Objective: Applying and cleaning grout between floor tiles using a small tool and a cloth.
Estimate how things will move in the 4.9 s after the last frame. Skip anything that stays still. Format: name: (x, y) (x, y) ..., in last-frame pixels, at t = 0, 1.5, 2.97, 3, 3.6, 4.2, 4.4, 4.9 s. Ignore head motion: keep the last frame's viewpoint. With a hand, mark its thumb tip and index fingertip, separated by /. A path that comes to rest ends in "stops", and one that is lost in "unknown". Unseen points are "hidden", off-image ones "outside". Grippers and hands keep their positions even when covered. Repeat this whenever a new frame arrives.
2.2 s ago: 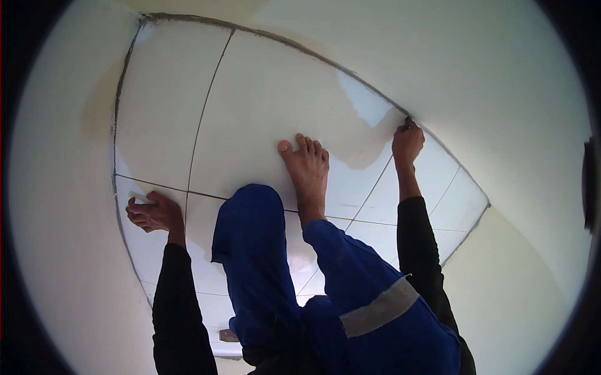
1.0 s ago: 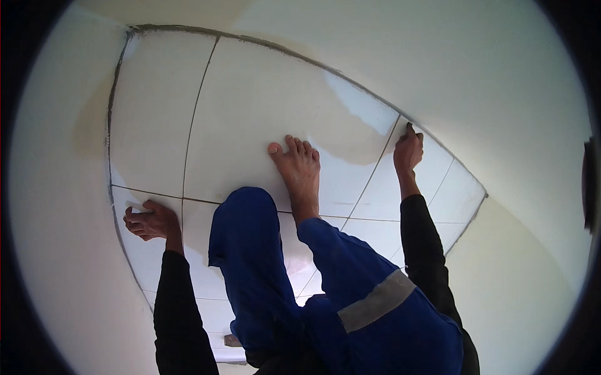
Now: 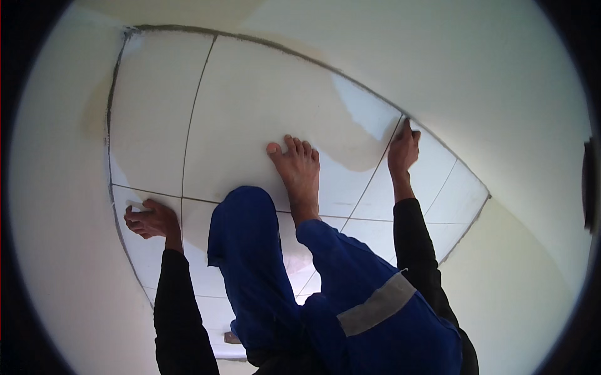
small flat grey grout scraper: (407, 120) (260, 45) (169, 39) (176, 42) (198, 42) (185, 94) (271, 86) (189, 194)
left hand: (144, 200)/(130, 206) (151, 200)/(134, 204) (154, 201)/(136, 206) (155, 201)/(136, 206) (157, 201)/(136, 205) (157, 195)/(136, 201) (155, 188)/(134, 196) (179, 289)/(178, 298)
right hand: (406, 131)/(411, 118) (271, 90)/(271, 53) (189, 83)/(181, 39) (195, 85)/(187, 41) (204, 88)/(197, 44) (208, 98)/(188, 89) (266, 93)/(250, 86) (204, 197)/(187, 200)

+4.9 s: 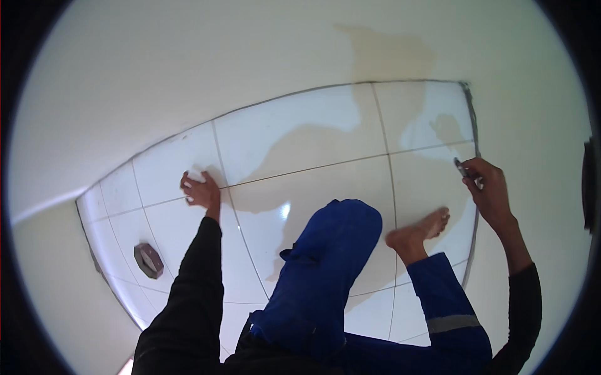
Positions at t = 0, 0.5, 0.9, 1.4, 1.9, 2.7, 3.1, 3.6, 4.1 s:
small flat grey grout scraper: (464, 171) (278, 140) (215, 134) (212, 134) (203, 138) (205, 135) (195, 133) (182, 134) (147, 152)
left hand: (202, 172)/(185, 173) (190, 194)/(173, 199) (187, 203)/(172, 206) (178, 230)/(168, 237) stops
right hand: (460, 179)/(461, 170) (284, 144)/(277, 138) (219, 135)/(213, 133) (214, 136)/(209, 134) (214, 146)/(198, 138) (219, 151)/(204, 142) (216, 154)/(194, 140) (208, 154)/(185, 138) (174, 168)/(154, 154)

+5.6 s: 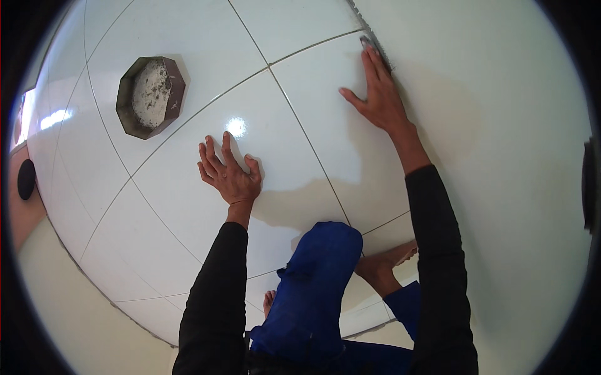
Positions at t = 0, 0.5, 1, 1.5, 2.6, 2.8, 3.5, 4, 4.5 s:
small flat grey grout scraper: (367, 45) (354, 22) (376, 60) (380, 78) (377, 67) (249, 97) (275, 35) (272, 87) (270, 67)
right hand: (347, 98)/(369, 57) (335, 70)/(356, 31) (353, 104)/(376, 66) (361, 119)/(381, 83) (348, 112)/(372, 73) (254, 141)/(257, 89) (250, 100)/(267, 48) (254, 137)/(267, 88) (252, 115)/(267, 68)

